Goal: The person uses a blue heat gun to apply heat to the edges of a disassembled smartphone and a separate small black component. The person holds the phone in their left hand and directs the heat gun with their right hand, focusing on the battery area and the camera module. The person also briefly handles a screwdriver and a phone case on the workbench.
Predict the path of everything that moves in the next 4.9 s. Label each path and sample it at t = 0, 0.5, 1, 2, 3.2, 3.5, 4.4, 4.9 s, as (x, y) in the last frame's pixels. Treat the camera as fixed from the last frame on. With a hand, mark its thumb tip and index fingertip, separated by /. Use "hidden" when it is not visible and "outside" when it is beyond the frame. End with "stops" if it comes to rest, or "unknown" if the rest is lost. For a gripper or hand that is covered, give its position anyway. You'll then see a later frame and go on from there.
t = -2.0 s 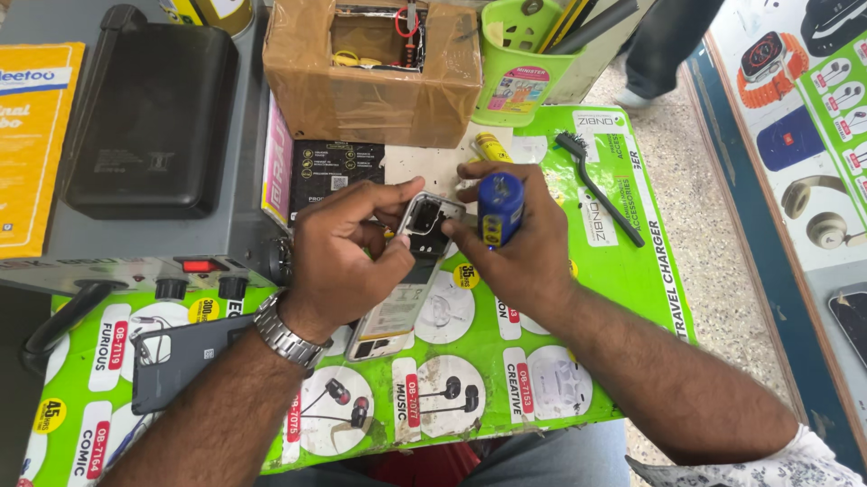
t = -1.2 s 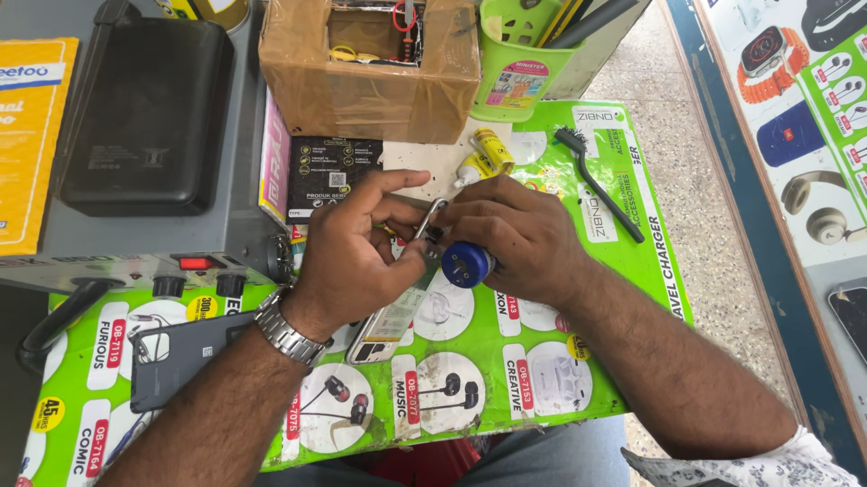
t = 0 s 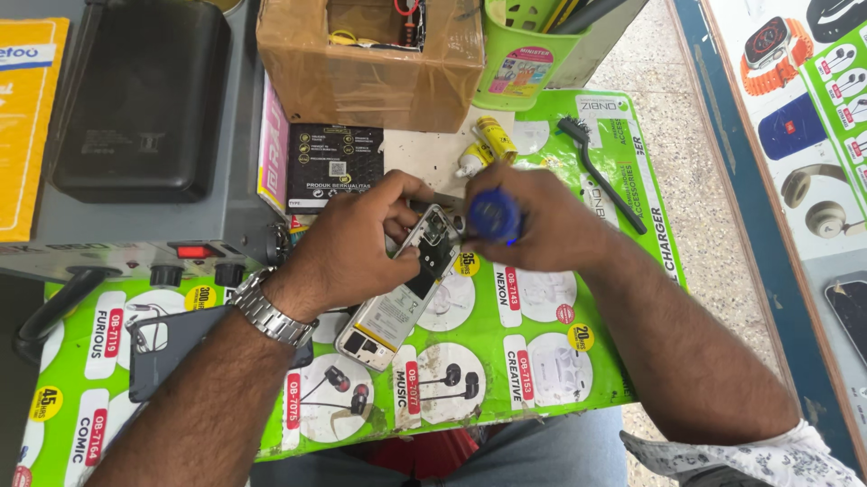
opened smartphone with exposed battery: (404, 289) (410, 315) stops
blue cylindrical power tool: (494, 216) (533, 175) (507, 192) (451, 234) stops
small black camera cover: hidden (467, 213) (447, 237) (410, 186) stops
left hand: (419, 255)/(428, 200) (433, 281)/(457, 255) (436, 262)/(441, 232) (407, 198)/(409, 165) (403, 198)/(407, 170) stops
right hand: (472, 249)/(474, 204) (480, 201)/(514, 145) (464, 237)/(482, 181) (447, 262)/(434, 194) (444, 254)/(433, 187) stops

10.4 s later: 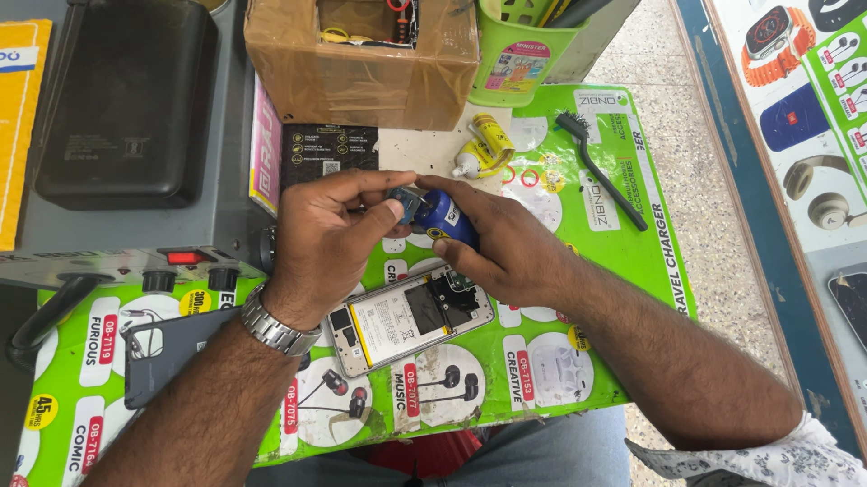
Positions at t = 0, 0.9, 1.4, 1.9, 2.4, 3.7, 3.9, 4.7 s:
blue cylindrical power tool: (447, 221) (446, 223) (444, 224) (447, 220) (442, 229) (444, 226) (443, 226) (499, 210)
small black camera cover: (405, 202) (402, 195) (404, 193) (402, 195) (398, 198) (401, 198) (401, 197) (436, 212)
left hand: (397, 206)/(412, 180) (398, 203)/(399, 178) (398, 201)/(401, 178) (396, 199)/(399, 176) (396, 202)/(401, 179) (396, 200)/(406, 180) (396, 200)/(406, 179) (430, 228)/(426, 196)
right hand: (442, 246)/(426, 176) (446, 249)/(425, 181) (443, 252)/(424, 185) (445, 248)/(425, 181) (439, 256)/(423, 187) (440, 254)/(424, 186) (442, 255)/(424, 187) (453, 221)/(473, 166)

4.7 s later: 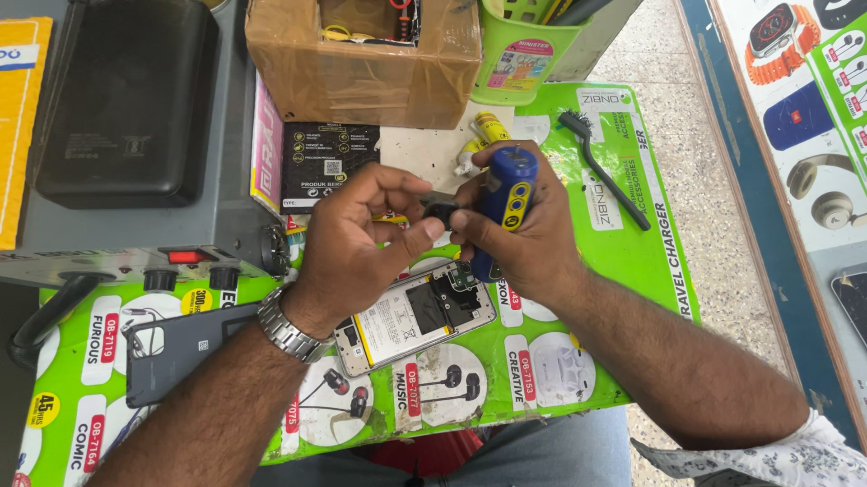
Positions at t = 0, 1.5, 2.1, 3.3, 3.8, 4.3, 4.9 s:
blue cylindrical power tool: (503, 210) (442, 231) (444, 226) (441, 235) stops
small black camera cover: (439, 211) (409, 189) (406, 190) (400, 198) stops
left hand: (433, 227)/(429, 195) (403, 196)/(403, 178) (402, 196)/(402, 179) (401, 198)/(410, 184) (402, 200)/(410, 190) stops
right hand: (456, 221)/(477, 165) (434, 255)/(427, 190) (439, 251)/(429, 184) (433, 261)/(421, 192) stops

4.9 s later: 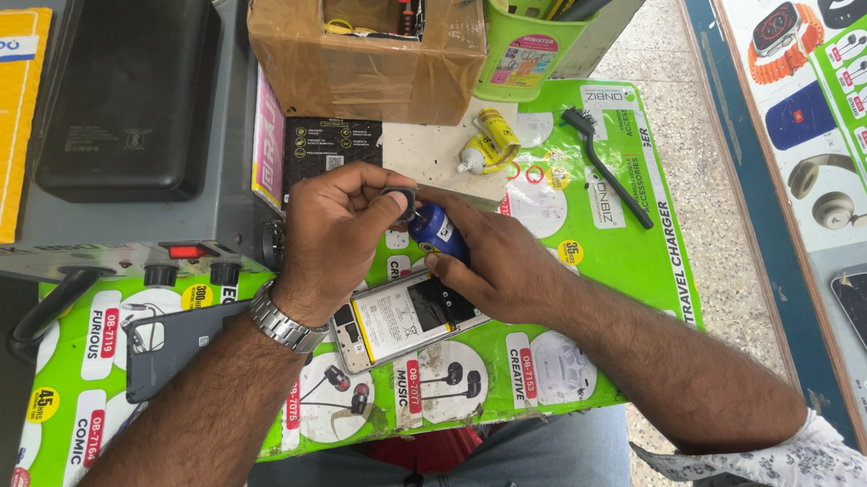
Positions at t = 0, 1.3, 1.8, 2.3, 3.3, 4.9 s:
blue cylindrical power tool: (439, 235) (440, 234) (440, 234) (440, 234) (440, 235) (147, 393)
left hand: (400, 197)/(411, 189) (402, 203)/(412, 195) (403, 204)/(413, 196) (401, 206)/(414, 198) (405, 211)/(417, 209) unknown
right hand: (431, 263)/(420, 191) (431, 262)/(423, 190) (432, 261)/(424, 191) (431, 262)/(423, 191) (432, 263)/(420, 188) (175, 428)/(140, 337)

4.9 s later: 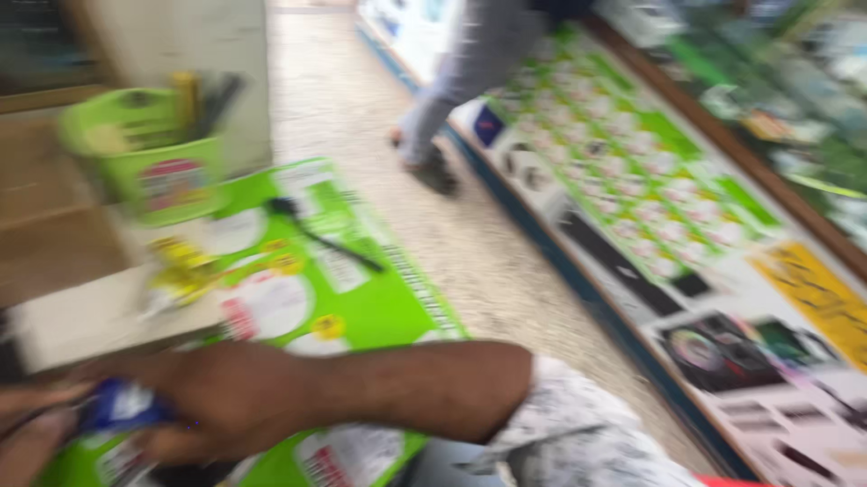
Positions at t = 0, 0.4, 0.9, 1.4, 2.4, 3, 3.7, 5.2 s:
blue cylindrical power tool: (125, 406) (421, 243) (422, 237) (441, 214) (464, 233) (420, 242) stops
small black camera cover: hidden (383, 222) (380, 217) (375, 210) (384, 191) stops
right hand: (155, 441)/(117, 350) (419, 277)/(403, 201) (413, 266)/(403, 189) (432, 243)/(418, 172) (452, 232)/(425, 182) (415, 271)/(401, 199) (413, 269)/(402, 199) (414, 263)/(408, 198)

